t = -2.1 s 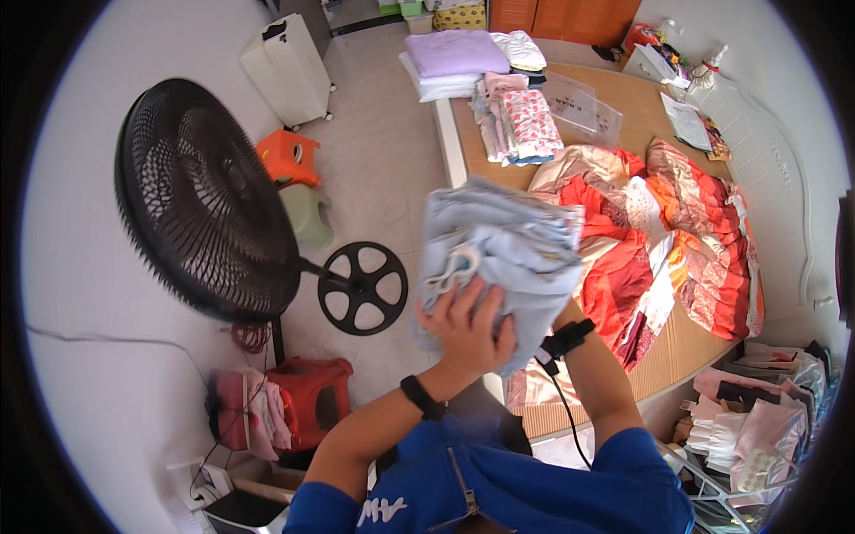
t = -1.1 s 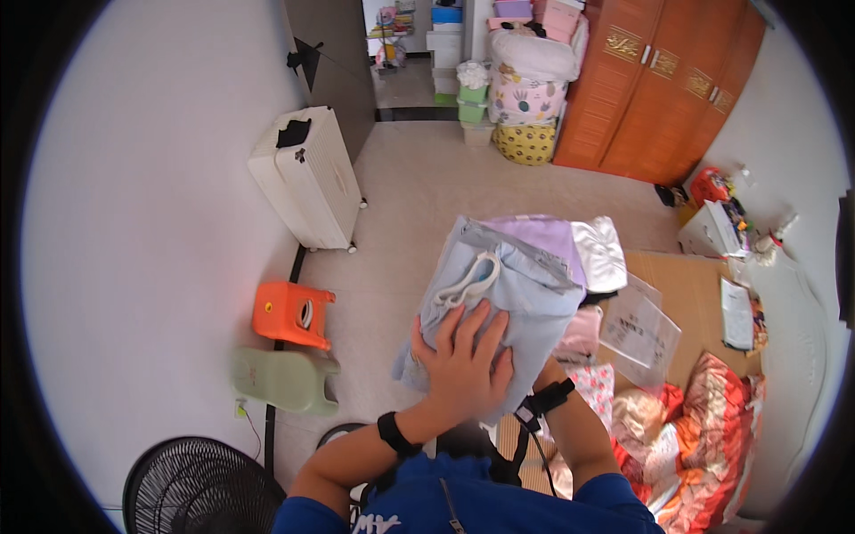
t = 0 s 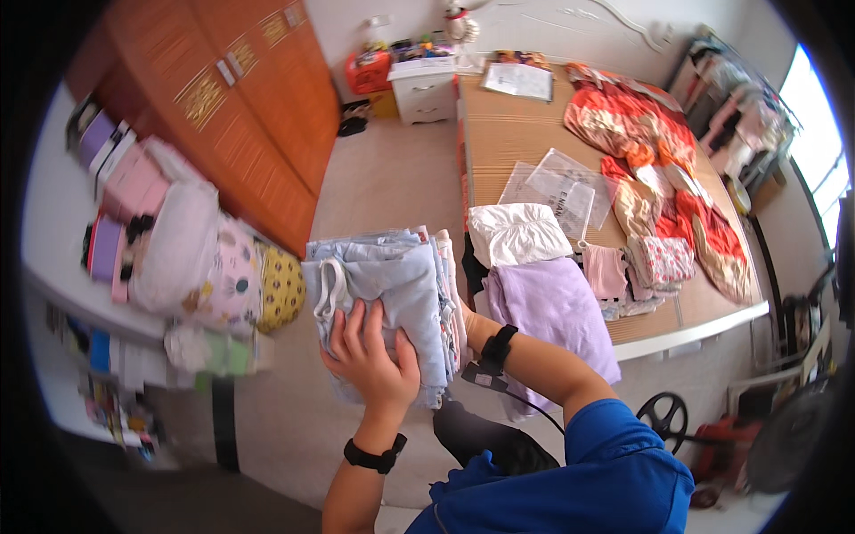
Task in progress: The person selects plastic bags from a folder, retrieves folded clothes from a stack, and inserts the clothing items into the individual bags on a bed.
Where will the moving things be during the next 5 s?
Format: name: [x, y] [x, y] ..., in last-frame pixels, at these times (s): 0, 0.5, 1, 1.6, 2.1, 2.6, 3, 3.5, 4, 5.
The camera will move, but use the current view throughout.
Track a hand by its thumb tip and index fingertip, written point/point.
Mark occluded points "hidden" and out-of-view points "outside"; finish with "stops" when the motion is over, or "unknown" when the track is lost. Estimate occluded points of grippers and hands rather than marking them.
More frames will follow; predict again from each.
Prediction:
light blue folded garment: [374, 307] [288, 183] [402, 106] [470, 75] [499, 78] [504, 93] stops
stack of white cartoon-print clothes: [449, 294] [332, 194] [425, 132] [493, 96] [509, 96] [508, 104] stops
clear E.NIAN zip bag with heavy scribbles: [545, 200] [545, 200] [545, 200] [545, 200] [545, 200] [545, 200] [545, 200] [545, 200] [552, 186] [546, 137]
clear E.NIAN zip bag: [574, 184] [574, 184] [574, 184] [574, 184] [574, 184] [574, 184] [574, 184] [574, 184] [571, 180] [567, 150]
left hand: [398, 334]/[375, 304] [288, 200]/[281, 179] [383, 109]/[388, 96] [471, 78]/[476, 70] [497, 81]/[503, 78] [500, 98]/[506, 94] [496, 89]/[501, 85] [514, 129]/[523, 129] [550, 159]/[550, 156] [542, 128]/[541, 129]

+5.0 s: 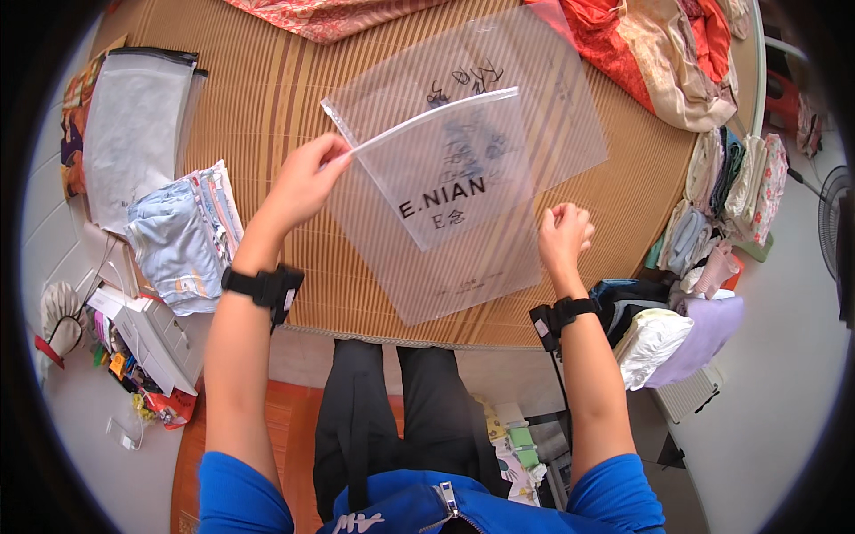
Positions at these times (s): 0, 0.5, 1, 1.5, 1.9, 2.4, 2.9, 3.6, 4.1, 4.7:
clear E.NIAN zip bag with heavy scribbles: [441, 203] [437, 99] [470, 122] [434, 162] [433, 172] [432, 169] [440, 164] [513, 194] [585, 211] [593, 218]
clear E.NIAN zip bag: [474, 113] [474, 113] [462, 114] [425, 158] [426, 169] [427, 164] [431, 158] [400, 168] [411, 164] [395, 137]
left hand: [349, 156]/[347, 157] [326, 169]/[329, 167] [432, 219]/[408, 223] [320, 208]/[324, 211] [322, 201]/[320, 199] [319, 204]/[315, 200] [332, 196]/[325, 204] [328, 190]/[323, 193] [310, 178]/[314, 177] [277, 172]/[283, 161]
right hand: [547, 212]/[555, 213] [555, 167]/[565, 176] [593, 142]/[614, 132] [536, 230]/[531, 240] [532, 233]/[528, 238] [526, 239]/[524, 239] [538, 232]/[534, 235] [501, 227]/[532, 202] [541, 247]/[548, 231] [495, 235]/[515, 221]

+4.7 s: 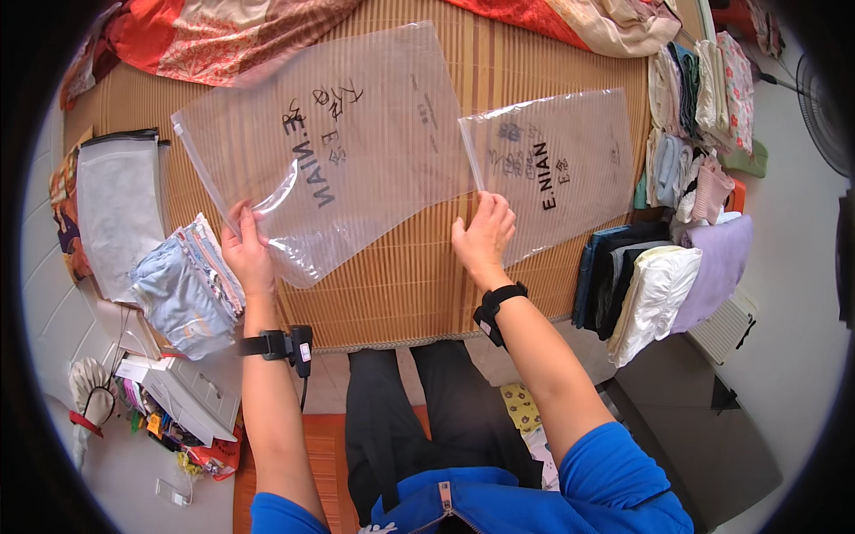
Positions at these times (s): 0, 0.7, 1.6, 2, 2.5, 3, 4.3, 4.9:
light blue folded garment: [180, 294] [180, 294] [180, 294] [180, 294] [180, 294] [180, 294] [149, 308] [166, 306]
clear E.NIAN zip bag with heavy scribbles: [550, 171] [541, 159] outside [400, 104] [396, 122] [384, 121] stops
clear E.NIAN zip bag: [327, 150] [199, 63] [115, 163] stops
left hand: [245, 209]/[249, 199] [157, 128]/[169, 124] [277, 185]/[303, 155] [330, 200]/[338, 168] [351, 220]/[333, 195] [249, 328]/[218, 323] [189, 311]/[169, 296] [186, 307]/[183, 290]
right hand: [466, 217]/[481, 198] [473, 174]/[490, 163] [562, 181]/[562, 154] [473, 185]/[466, 183] [464, 192]/[458, 207] [293, 281]/[299, 275] [224, 305]/[211, 279] [208, 267]/[227, 242]

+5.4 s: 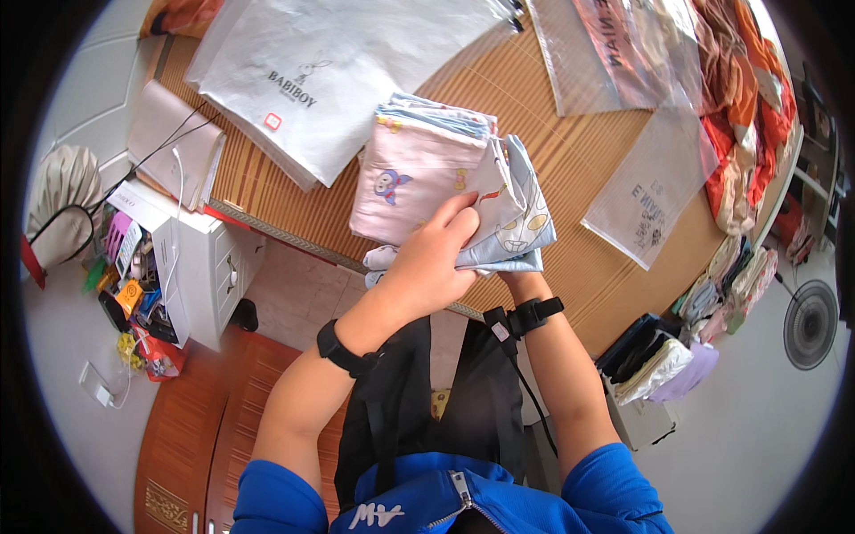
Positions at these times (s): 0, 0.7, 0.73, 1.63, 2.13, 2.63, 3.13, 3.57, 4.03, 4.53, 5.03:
light blue folded garment: [508, 220] [559, 287] [556, 281] [555, 232] stops
pink and blue printed folded garments: [414, 174] [414, 174] [414, 174] [414, 174] [441, 169] [436, 172] [448, 172] [533, 351] [560, 302] [553, 246] [537, 238]
left hand: [472, 263]/[474, 225] [540, 290]/[538, 249] [534, 282]/[531, 243] [479, 244]/[442, 232] [421, 196]/[413, 192] [406, 161]/[380, 129] [425, 217]/[424, 177] [508, 379]/[539, 344] [554, 301]/[549, 261] [549, 253]/[526, 227] [522, 251]/[471, 228]
right hand: [498, 205]/[490, 184] [584, 292]/[552, 268] [580, 296]/[552, 268] [533, 248]/[540, 235] [448, 191]/[467, 177] [438, 177]/[466, 178] [454, 192]/[463, 178] [518, 316]/[514, 268] [578, 317]/[576, 280] [582, 261]/[586, 237] [565, 246]/[582, 225]

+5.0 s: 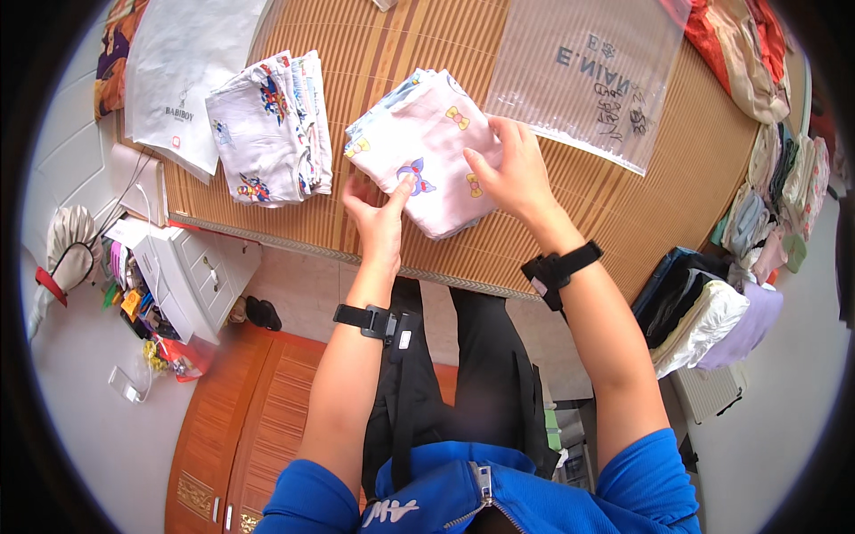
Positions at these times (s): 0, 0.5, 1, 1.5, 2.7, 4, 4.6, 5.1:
light blue folded garment: [385, 104] [393, 105] [393, 101] [374, 128] [452, 159] [580, 226] [572, 212] [548, 177]
pink and blue printed folded garments: [430, 158] [441, 155] [435, 166] [435, 164] [491, 188] [602, 239] [606, 225] [577, 172]
clear E.NIAN zip bag with heavy scribbles: [585, 73] [585, 73] [585, 73] [585, 73] [585, 73] [597, 46] [520, 75] [513, 75]
left hand: [410, 178]/[358, 170] [416, 177]/[410, 160] [408, 176]/[399, 159] [409, 167]/[384, 157] [460, 234]/[443, 190] [526, 135]/[539, 120] [512, 155]/[513, 146] [541, 155]/[547, 153]
right hand: [472, 156]/[494, 124] [462, 138]/[484, 127] [450, 150]/[455, 146] [445, 164]/[457, 139] [435, 215]/[466, 174] [580, 243]/[597, 226] [577, 230]/[602, 203] [548, 202]/[591, 166]

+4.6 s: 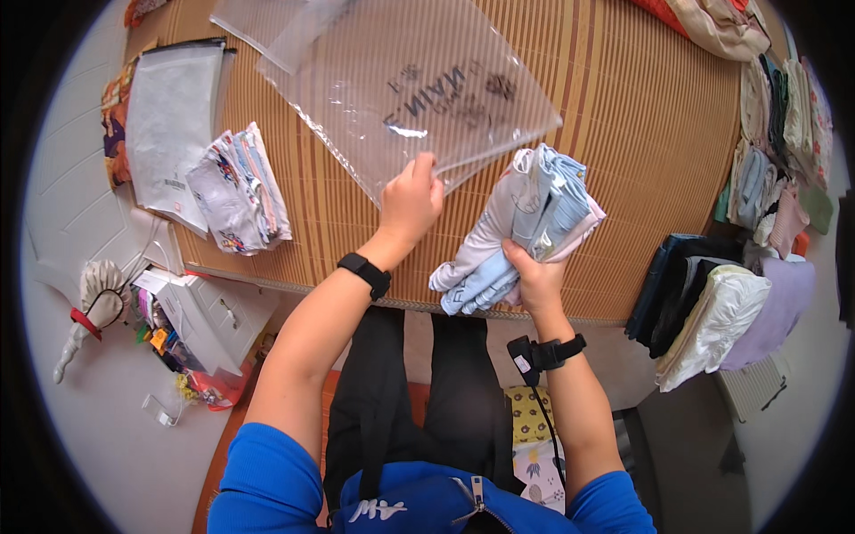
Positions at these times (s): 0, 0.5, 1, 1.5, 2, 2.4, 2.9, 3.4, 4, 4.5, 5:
light blue folded garment: [497, 220] [473, 189] [477, 151] [450, 161] [455, 173] [451, 156] [461, 169] [449, 157] [450, 155] [445, 146] [429, 140]
pink and blue printed folded garments: [545, 227] [506, 176] [514, 154] [513, 173] [530, 172] [526, 168] [538, 171] [528, 176] [522, 178] [514, 189] [498, 197]
clear E.NIAN zip bag with heavy scribbles: [412, 96] [386, 102] [374, 106] [372, 101] [364, 111] stops
left hand: [434, 175]/[431, 166] [445, 170]/[447, 166] [439, 167]/[448, 143] [431, 167]/[424, 142] [416, 171]/[389, 173] [490, 213]/[443, 195] [510, 217]/[491, 196] [491, 192]/[459, 188] [481, 177]/[460, 164] [481, 171]/[460, 158] [466, 180]/[409, 138]
right hand: [506, 239]/[542, 203] [479, 214]/[525, 165] [471, 164]/[526, 137] [514, 172]/[522, 149] [548, 177]/[540, 168] [551, 155]/[536, 153] [558, 157]/[548, 151] [546, 182]/[569, 190] [547, 155]/[570, 142] [536, 149]/[527, 160] [520, 167]/[504, 163]

